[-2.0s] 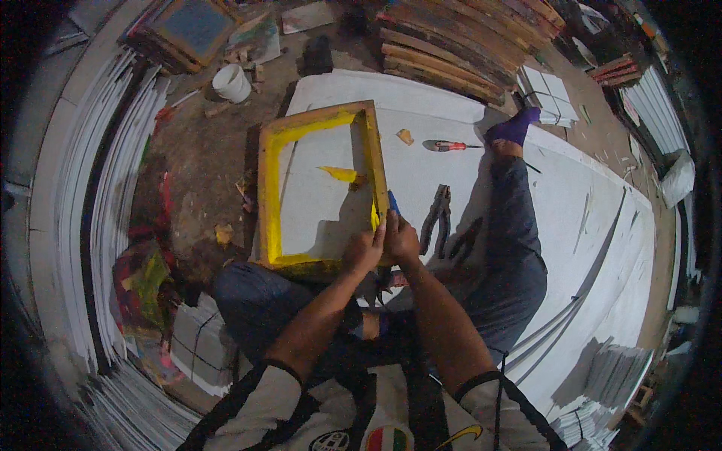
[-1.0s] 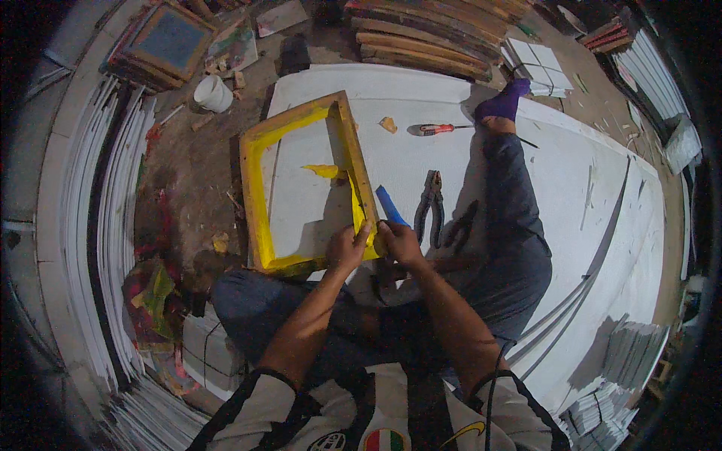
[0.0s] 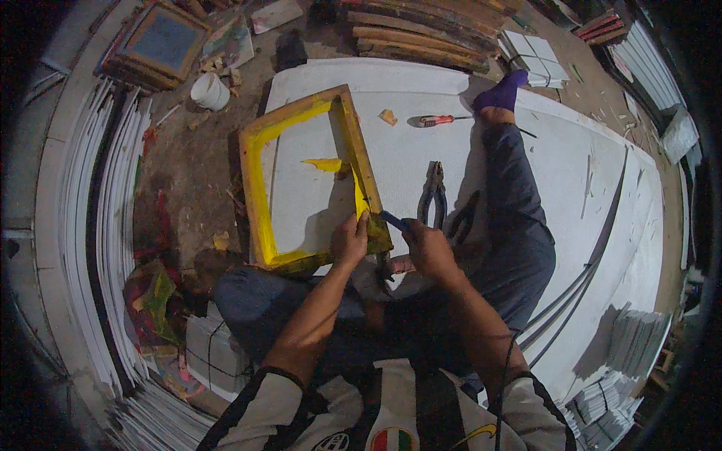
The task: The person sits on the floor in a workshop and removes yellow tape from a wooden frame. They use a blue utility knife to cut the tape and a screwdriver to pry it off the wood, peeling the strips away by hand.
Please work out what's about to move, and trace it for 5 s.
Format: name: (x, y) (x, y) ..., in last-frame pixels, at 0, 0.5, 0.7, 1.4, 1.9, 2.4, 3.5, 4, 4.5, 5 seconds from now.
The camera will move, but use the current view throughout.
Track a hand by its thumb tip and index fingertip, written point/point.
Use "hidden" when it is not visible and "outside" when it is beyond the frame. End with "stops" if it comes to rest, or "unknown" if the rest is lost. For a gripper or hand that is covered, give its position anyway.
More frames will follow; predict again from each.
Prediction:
blue utility knife: (394, 221) (389, 232) (396, 238) (403, 218) (397, 196) (394, 196) (387, 194) stops
long yellow tape strip: (256, 186) (255, 187) (257, 185) (256, 186) (251, 185) (247, 184) (255, 188) (259, 187) (255, 189) (337, 190)
left hand: (364, 214)/(360, 220) (364, 213)/(359, 223) (364, 212)/(359, 224) (374, 219)/(372, 226) (373, 219)/(376, 226) (369, 214)/(369, 225) (364, 200)/(370, 212) (363, 210)/(370, 216) (354, 205)/(353, 225) (333, 206)/(340, 216)
right hand: (404, 234)/(403, 224) (399, 253)/(400, 233) (406, 255)/(406, 240) (402, 227)/(409, 223) (395, 210)/(400, 208) (393, 215)/(400, 209) (383, 216)/(401, 210) stops

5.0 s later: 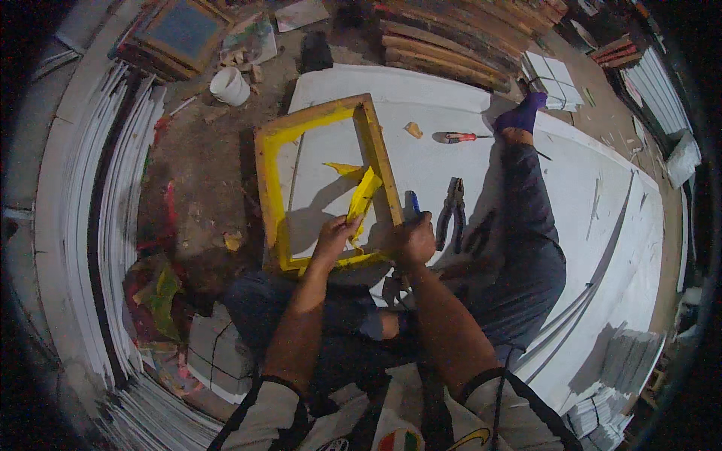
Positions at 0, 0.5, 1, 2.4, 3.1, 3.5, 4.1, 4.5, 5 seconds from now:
wooden frame: (328, 185) (329, 183) (324, 184) (333, 187) (343, 185) (341, 191) (340, 188) (343, 186) (351, 187)
long yellow tape strip: (361, 197) (361, 200) (365, 203) (280, 161) (308, 152) (344, 80) (398, 75) (468, 126) (398, 149)
left hand: (357, 214)/(361, 223) (348, 219)/(363, 239) (360, 225)/(359, 236) (263, 156)/(276, 171) (288, 228)/(278, 222) (293, 227)/(280, 224) (291, 221)/(278, 220) (295, 220)/(280, 219) (307, 220)/(284, 215)
right hand: (403, 225)/(422, 221) (404, 215)/(420, 199) (393, 218)/(394, 188) (297, 259)/(300, 232) (296, 169)/(298, 174) (349, 61)/(348, 69) (469, 52)/(457, 59) (551, 130)/(529, 120) (344, 179)/(361, 187)

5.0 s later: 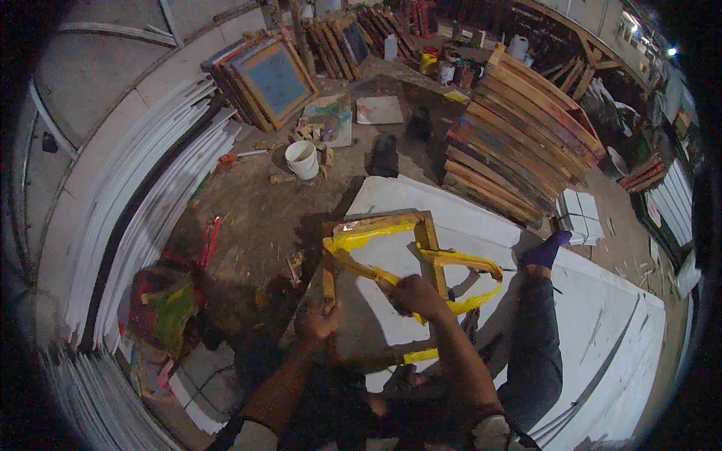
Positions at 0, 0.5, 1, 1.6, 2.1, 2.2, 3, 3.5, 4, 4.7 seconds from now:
wooden frame: (381, 289) (386, 289) (387, 296) (382, 290) (324, 238) (315, 224) (168, 229) (69, 321) hidden (155, 228)
long yellow tape strip: (434, 271) (432, 281) (453, 289) (454, 283) (428, 247) (449, 269) (393, 202) (148, 238) (150, 349) (167, 316)
left hand: (335, 305)/(315, 294) (385, 273)/(379, 264) (389, 231)/(385, 213) (373, 229)/(367, 216) (315, 167)/(306, 147) (297, 155)/(288, 134) (106, 187)/(88, 181) unknown
right hand: (384, 285)/(395, 294) (388, 237)/(385, 245) (391, 258)/(395, 256) (456, 292)/(448, 302) (439, 295)/(429, 303) (451, 309)/(442, 315) (384, 273)/(391, 269) (187, 291)/(178, 281) (172, 348)/(156, 325) (307, 264)/(329, 241)

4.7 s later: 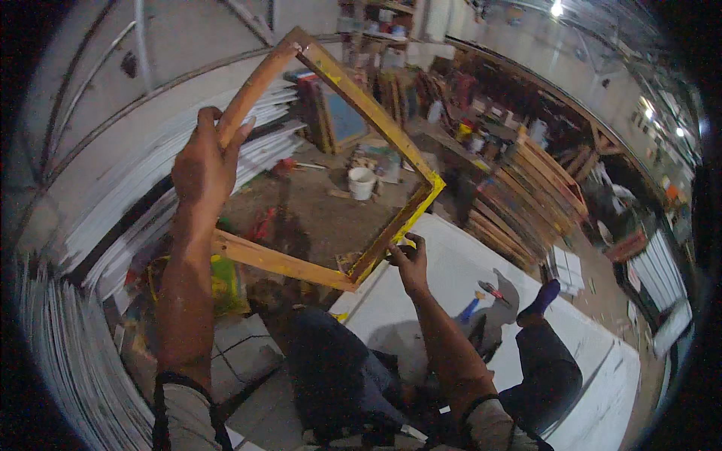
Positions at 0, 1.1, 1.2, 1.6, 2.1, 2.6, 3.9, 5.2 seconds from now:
wooden frame: (318, 171) (398, 252) (397, 252) (390, 251) (382, 251) (379, 253) (356, 285) (390, 283)
crumpled yellow tape scrap: (415, 214) (405, 283) (404, 283) (402, 285) (405, 285) (415, 290) (427, 281) (493, 280)
left hand: (243, 127)/(217, 117) (412, 214)/(410, 186) (411, 214)/(409, 187) (391, 209)/(392, 183) (381, 207)/(368, 178) (355, 207)/(348, 184) (315, 241)/(310, 238) (428, 328)/(420, 307)
right hand: (390, 246)/(403, 236) (420, 285)/(422, 293) (420, 285)/(421, 293) (421, 287)/(420, 294) (424, 285)/(422, 290) (430, 287)/(428, 292) (442, 277)/(445, 276) (499, 273)/(496, 275)

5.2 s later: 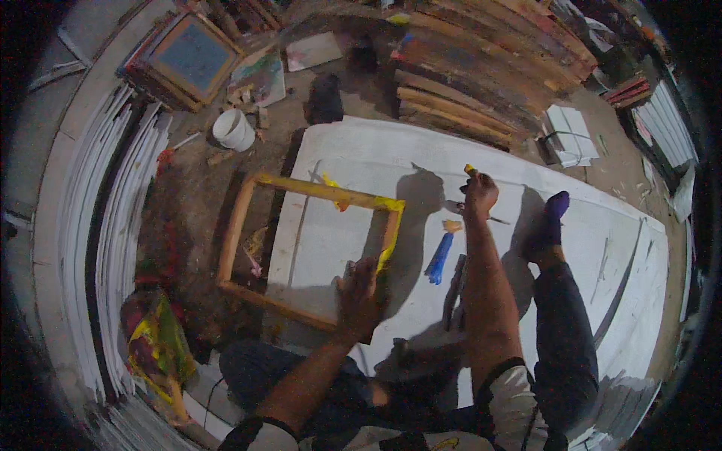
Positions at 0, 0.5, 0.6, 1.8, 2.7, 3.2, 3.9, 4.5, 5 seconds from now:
wooden frame: (312, 255) (310, 254) (306, 256) (307, 255) (308, 255) (309, 254) (315, 249) (313, 245) (333, 255)
crumpled yellow tape scrap: (469, 170) (401, 205) hidden hidden hidden (383, 250) (250, 246) stops
small yellow tape piece: hidden hidden hidden hidden hidden hidden hidden (394, 221) (407, 203)
left hand: (389, 292)/(371, 264) (382, 293)/(366, 262) (382, 294)/(364, 264) (382, 298)/(367, 265) (385, 296)/(370, 263) (346, 285)/(322, 246) (241, 253)/(231, 246) (253, 283)/(243, 276) (271, 277)/(255, 265)
right hand: (473, 172)/(468, 175) (392, 218)/(394, 212) (385, 214)/(387, 208) (402, 234)/(403, 233) (387, 262)/(388, 245) (370, 265)/(392, 269) (301, 271)/(325, 237) (406, 254)/(414, 236) (422, 246)/(437, 219)

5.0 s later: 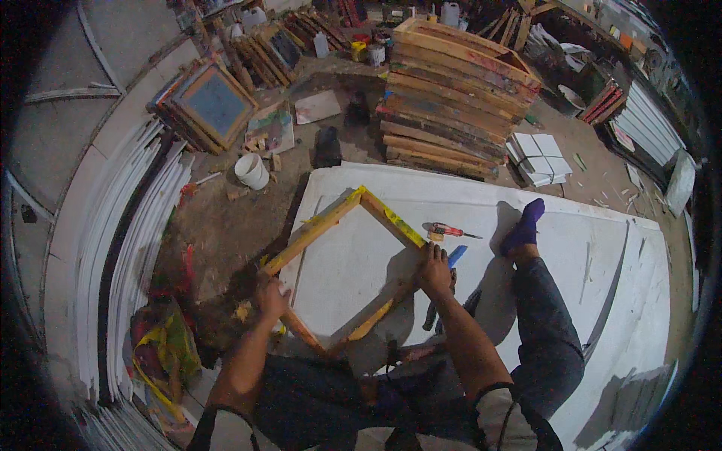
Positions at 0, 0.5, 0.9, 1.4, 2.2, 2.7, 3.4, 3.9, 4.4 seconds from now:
wooden frame: (344, 271) (366, 286) (362, 291) (368, 290) (368, 290) (367, 289) (370, 295) (369, 294) (358, 292)
small yellow tape piece: (406, 230) (412, 225) (411, 229) (410, 236) (381, 223) (381, 220) (452, 210) (461, 239) (339, 281)
left hand: (290, 290)/(278, 279) (301, 309)/(291, 305) (330, 265)/(314, 248) (346, 249)/(332, 225) (348, 250)/(333, 224) (349, 248)/(333, 223) (338, 246)/(329, 226) (346, 254)/(336, 237) (338, 285)/(351, 289)
right hand: (420, 266)/(432, 243) (430, 245)/(435, 224) (373, 236)/(373, 223) (370, 236)/(371, 227) (386, 212)/(385, 212) (387, 230)/(389, 225) (450, 211)/(448, 215) (465, 241)/(460, 239) (342, 298)/(343, 288)

